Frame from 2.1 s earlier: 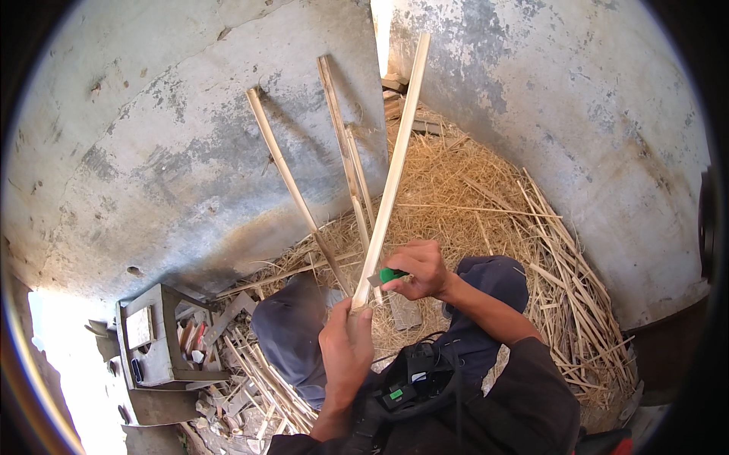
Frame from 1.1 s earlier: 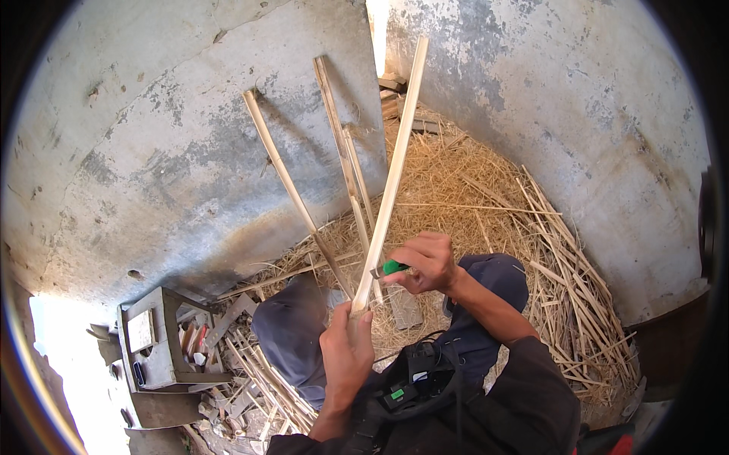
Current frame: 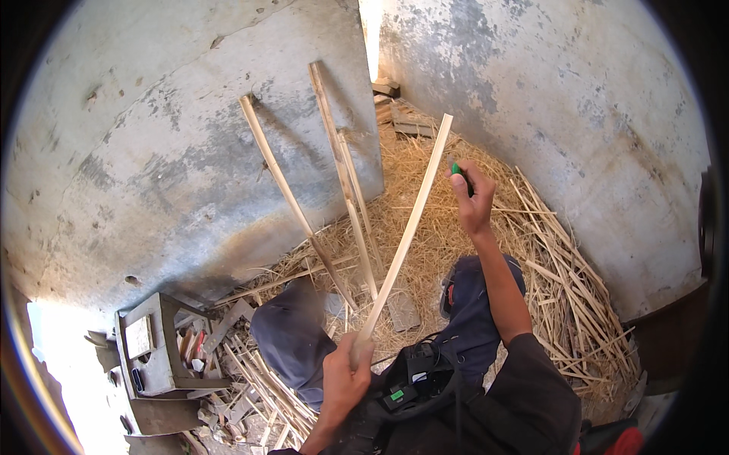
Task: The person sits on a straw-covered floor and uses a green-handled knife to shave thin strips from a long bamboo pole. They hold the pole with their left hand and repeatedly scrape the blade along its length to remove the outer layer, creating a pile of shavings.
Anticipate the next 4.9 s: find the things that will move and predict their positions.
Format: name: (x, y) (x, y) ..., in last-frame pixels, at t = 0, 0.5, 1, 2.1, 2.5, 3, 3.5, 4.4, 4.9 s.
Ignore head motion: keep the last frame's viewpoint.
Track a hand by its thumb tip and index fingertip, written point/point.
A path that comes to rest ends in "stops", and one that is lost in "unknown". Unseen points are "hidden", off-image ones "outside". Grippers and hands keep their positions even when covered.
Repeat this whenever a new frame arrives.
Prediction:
long pale bamboo strip: (411, 227) (439, 241) (382, 210) (404, 181) (400, 181) (421, 207) (381, 179) (386, 179) (405, 195)
green-handled utility knife: (460, 175) (454, 189) (449, 202) (396, 298) (402, 285) (462, 189) (396, 291) (392, 290) (426, 241)
left hand: (371, 344)/(365, 340) (382, 363)/(377, 355) (357, 330)/(355, 326) (377, 314)/(374, 299) (372, 320)/(379, 313) (374, 339)/(386, 332) (361, 309)/(372, 304) (362, 317)/(366, 318) (366, 331)/(367, 337)
right hand: (454, 172)/(450, 174) (488, 141)/(479, 146) (443, 208)/(447, 200) (386, 313)/(395, 287) (389, 298)/(401, 271) (449, 189)/(452, 180) (387, 303)/(397, 280) (382, 304)/(394, 280) (416, 238)/(424, 229)

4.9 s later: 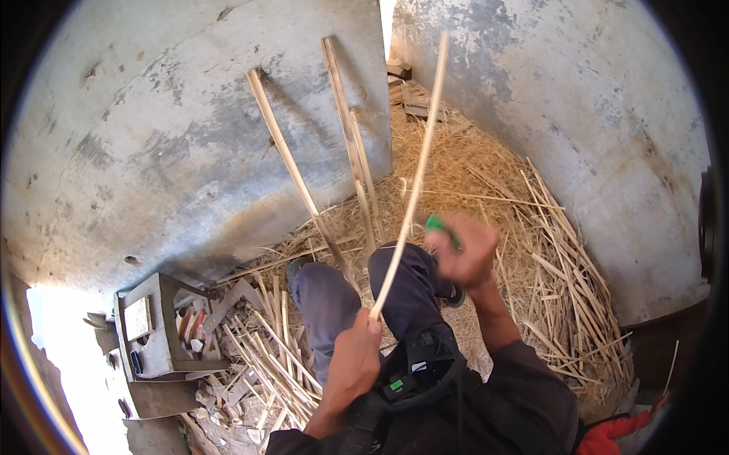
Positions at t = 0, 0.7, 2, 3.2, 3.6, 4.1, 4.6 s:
long pale bamboo strip: (419, 180) (405, 166) (404, 170) (420, 221) (386, 198) (419, 189) (421, 220)
green-handled utility knife: (441, 230) (398, 287) (405, 268) (508, 125) (477, 174) (474, 208) (438, 222)
left hand: (373, 322)/(373, 327) (373, 308)/(372, 309) (373, 309)/(369, 312) (369, 341)/(362, 344) (356, 318)/(351, 320) (380, 308)/(372, 305) (397, 306)/(375, 308)
right hand: (430, 227)/(439, 217) (388, 301)/(400, 278) (395, 280)/(408, 257) (494, 113)/(496, 117) (470, 176)/(475, 174) (452, 211)/(449, 200) (407, 243)/(402, 230)

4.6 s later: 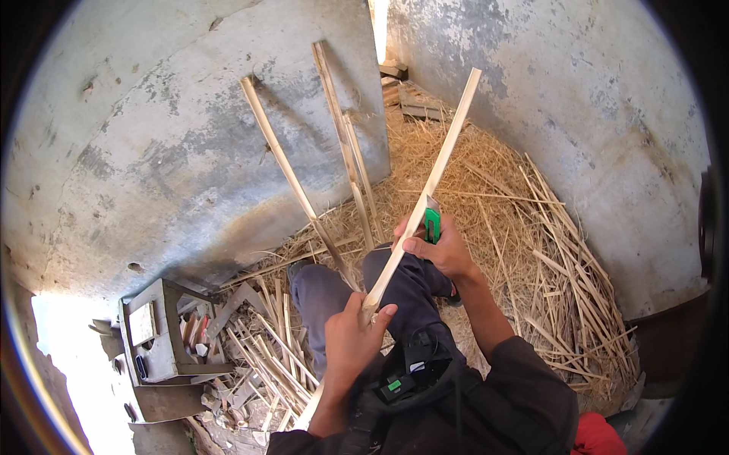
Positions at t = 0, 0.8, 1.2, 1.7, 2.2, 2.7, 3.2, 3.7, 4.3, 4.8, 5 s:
long pale bamboo strip: (415, 220) (423, 223) (439, 208) (417, 170) (424, 163) (421, 169) (420, 200) (413, 214) (404, 175) stops
green-handled utility knife: (432, 222) (450, 220) (460, 218) (425, 253) (404, 277) (406, 269) (442, 201) (484, 162) (409, 266) (400, 275) (402, 272)
left hand: (392, 305)/(371, 308) (383, 297)/(375, 305) (368, 299)/(391, 300) (364, 293)/(376, 282) (374, 296)/(377, 275) (371, 302)/(375, 282) (370, 319)/(374, 305) (365, 325)/(366, 312) (370, 291)/(357, 277) (371, 294)/(361, 280) (370, 295)/(364, 280)
right hand: (401, 243)/(396, 230) (415, 235)/(409, 224) (424, 230)/(417, 215) (411, 263)/(409, 240) (391, 291)/(395, 264) (392, 282)/(400, 258) (430, 198)/(437, 183) (477, 157)/(478, 160) (399, 276)/(402, 255) (389, 290)/(394, 264) (390, 286)/(397, 262)

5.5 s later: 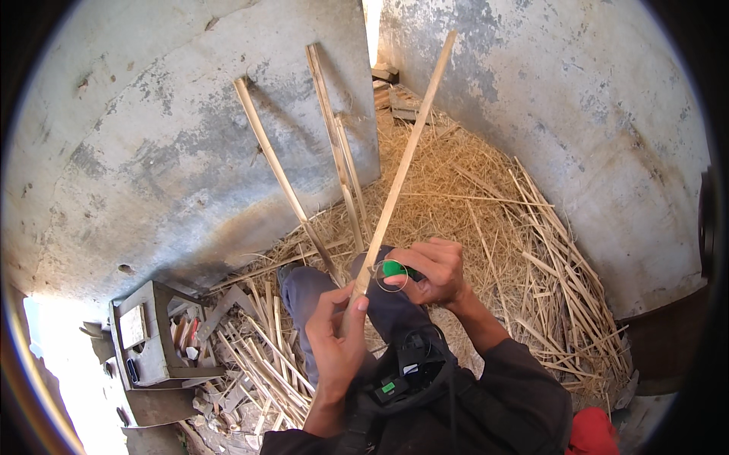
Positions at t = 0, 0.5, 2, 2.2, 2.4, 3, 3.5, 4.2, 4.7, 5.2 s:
long pale bamboo strip: (398, 184) (418, 212) (396, 167) (398, 167) (397, 170) (394, 175) (409, 206) (378, 234) (388, 194) (405, 184)
green-handled utility knife: (394, 268) (457, 186) (386, 279) (387, 278) (389, 274) (391, 266) (441, 185) (472, 179) (412, 257) (400, 274)
left hand: (361, 299)/(354, 286) (371, 326)/(365, 318) (346, 293)/(364, 312) (351, 294)/(366, 300) (354, 294)/(360, 277) (353, 297)/(358, 278) (360, 323)/(362, 309) (340, 332)/(338, 317) (362, 304)/(350, 284) (374, 304)/(361, 283)
right hand: (383, 282)/(393, 260) (448, 181)/(450, 174) (374, 291)/(380, 269) (375, 290)/(382, 267) (377, 286)/(385, 264) (380, 276)/(389, 257) (433, 183)/(436, 175) (464, 175)/(473, 180) (404, 262)/(404, 247) (387, 286)/(392, 266)

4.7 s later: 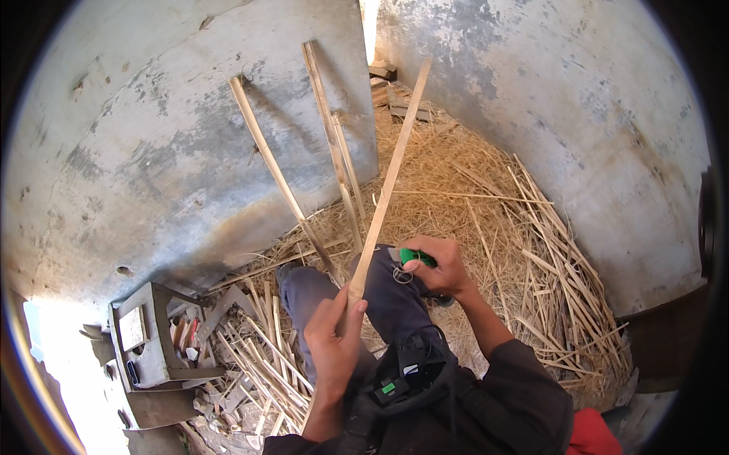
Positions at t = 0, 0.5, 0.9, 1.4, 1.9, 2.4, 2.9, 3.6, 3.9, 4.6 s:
long pale bamboo strip: (386, 193) (403, 183) (400, 182) (417, 210) (414, 233) (394, 196) (400, 175) (398, 169) (388, 165) (388, 161)
green-handled utility knife: (411, 257) (399, 274) (397, 271) (453, 194) (480, 156) (439, 219) (431, 232) (400, 248) (407, 257) (390, 266)
left hand: (361, 305)/(348, 285) (373, 305)/(359, 284) (370, 308)/(357, 291) (372, 331)/(362, 316) (360, 345)/(356, 331) (338, 315)/(361, 317) (345, 300)/(374, 309) (344, 299)/(374, 308) (340, 296)/(372, 302) (344, 297)/(373, 309)
right hand: (402, 262)/(403, 246) (385, 286)/(391, 266) (384, 281)/(394, 262) (441, 190)/(445, 181) (474, 145)/(476, 145) (431, 226)/(432, 214) (432, 231)/(426, 230) (399, 254)/(402, 247) (399, 266)/(401, 250) (381, 276)/(391, 254)

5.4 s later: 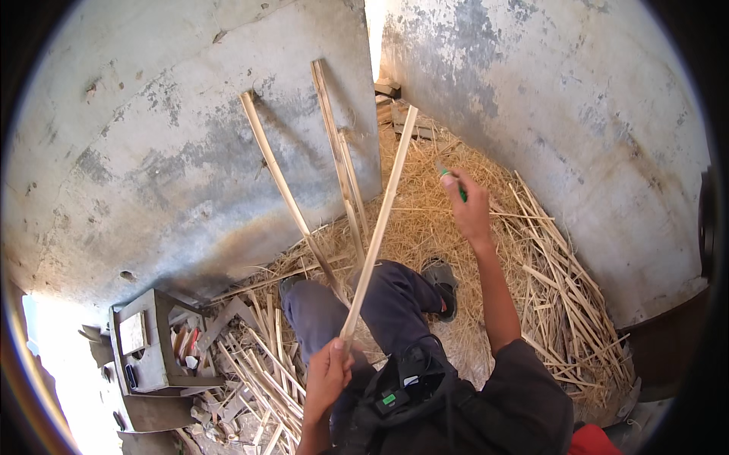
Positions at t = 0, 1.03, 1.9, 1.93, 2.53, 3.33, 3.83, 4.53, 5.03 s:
long pale bamboo strip: (383, 220) (390, 184) (385, 195) (385, 197) (399, 235) (403, 280) (383, 201) (385, 190) (387, 192)
green-handled utility knife: (453, 182) (388, 284) (390, 269) (392, 265) (445, 182) (506, 160) (438, 216) (380, 284) (384, 275)
left hand: (338, 340)/(361, 351) (360, 315)/(355, 295) (352, 321)/(348, 305) (352, 322)/(348, 305) (357, 345)/(354, 332) (353, 367)/(354, 358) (341, 314)/(361, 315) (349, 301)/(360, 294) (352, 302)/(360, 293)
right hand: (445, 178)/(445, 179) (377, 298)/(384, 272) (378, 277)/(388, 258) (379, 275)/(388, 256) (433, 179)/(436, 176) (498, 150)/(498, 160) (432, 216)/(431, 216) (370, 295)/(378, 275) (374, 286)/(386, 267)

